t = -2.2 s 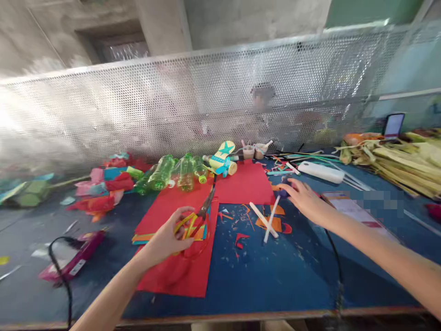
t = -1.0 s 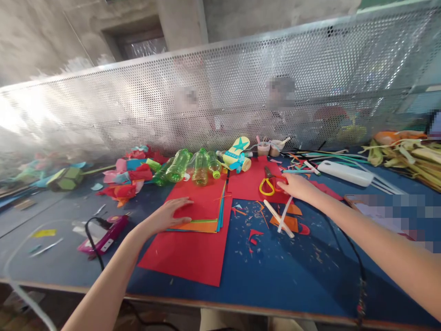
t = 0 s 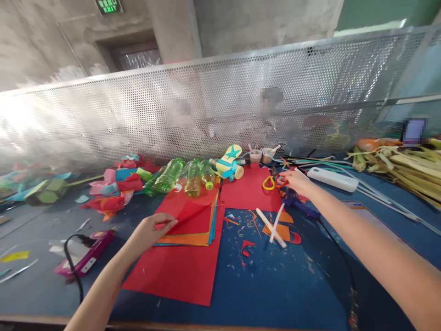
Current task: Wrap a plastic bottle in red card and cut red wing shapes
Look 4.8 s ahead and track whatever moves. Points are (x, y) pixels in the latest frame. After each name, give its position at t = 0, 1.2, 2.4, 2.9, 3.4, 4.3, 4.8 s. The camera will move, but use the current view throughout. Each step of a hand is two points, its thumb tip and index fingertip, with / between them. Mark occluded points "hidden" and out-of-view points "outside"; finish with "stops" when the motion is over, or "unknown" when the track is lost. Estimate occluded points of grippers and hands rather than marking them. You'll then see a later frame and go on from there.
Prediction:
green plastic bottle: (207, 175) (223, 171) (248, 180) (248, 180) (248, 180) (248, 180) (241, 181)
red card strip: hidden hidden (247, 197) (244, 216) (247, 236) (288, 151) (281, 172)
full red card sheet: (187, 211) (177, 212) stops
left hand: (178, 223)/(177, 230) (205, 189)/(199, 189) (229, 199)/(230, 201) unknown

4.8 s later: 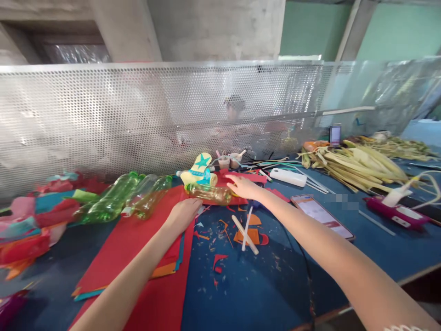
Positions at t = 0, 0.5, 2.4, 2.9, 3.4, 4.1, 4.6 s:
red card sheet with cut edge: (217, 200) (209, 199) (216, 289) hidden hidden (217, 268) (215, 263)
white glue stick: (245, 234) (245, 234) hidden (242, 229) (246, 217) (254, 221) (262, 227)
left hand: (198, 208)/(203, 207) (196, 212)/(201, 208) outside unknown
right hand: (227, 185)/(228, 178) (223, 195)/(214, 184) (276, 285)/(249, 273) (254, 243)/(244, 236) (261, 229)/(251, 231) (271, 246)/(254, 237) (265, 278)/(257, 274)

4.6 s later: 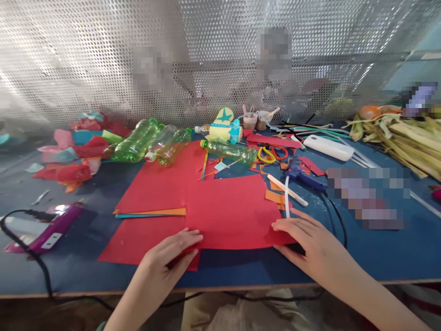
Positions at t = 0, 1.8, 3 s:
red card sheet with cut edge: (233, 213) (232, 247) (266, 137)
left hand: (192, 249)/(200, 240) (199, 305)/(217, 267) (155, 210)/(162, 206)
right hand: (283, 236)/(274, 231) (265, 301)/(243, 291) (257, 145)/(245, 139)

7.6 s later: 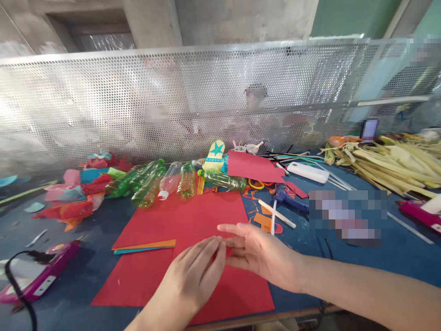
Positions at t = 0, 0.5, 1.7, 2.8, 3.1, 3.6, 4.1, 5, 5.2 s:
full red card sheet: (217, 234) (217, 234) (220, 262) (318, 128) (225, 231) (228, 231) (227, 232) (227, 228) (227, 228)
left hand: (211, 267)/(230, 251) (135, 170)/(104, 162) (161, 247)/(150, 218) (156, 201)/(178, 198) (175, 212)/(179, 202) (207, 299)/(214, 266) (199, 281)/(199, 260) (193, 281)/(196, 266) (196, 277)/(197, 265)
right hand: (233, 223)/(219, 229) (240, 270)/(227, 252) (275, 298)/(256, 292) (311, 248)/(289, 227) (271, 264)/(249, 260) (268, 259)/(263, 253) (273, 255)/(270, 242) (270, 251)/(270, 251) (272, 252)/(266, 248)

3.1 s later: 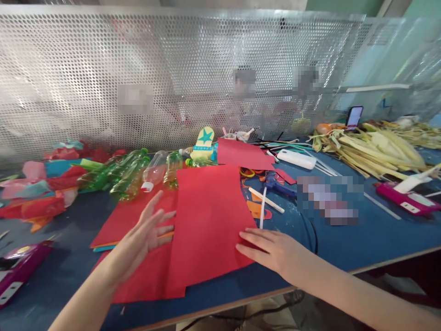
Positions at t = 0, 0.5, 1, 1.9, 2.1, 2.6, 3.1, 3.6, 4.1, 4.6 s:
left hand: (157, 206)/(163, 194) (196, 289)/(202, 257) (187, 273)/(186, 252) (182, 272)/(184, 258) (184, 269)/(185, 256) (184, 266)/(187, 259) (185, 266)/(187, 261) (186, 271)/(187, 262) (187, 266)/(190, 260) (184, 267)/(188, 260)
right hand: (259, 250)/(238, 247) (256, 246)/(252, 240) (261, 241)/(259, 229) (259, 238)/(258, 237) (260, 238)/(255, 234) stops

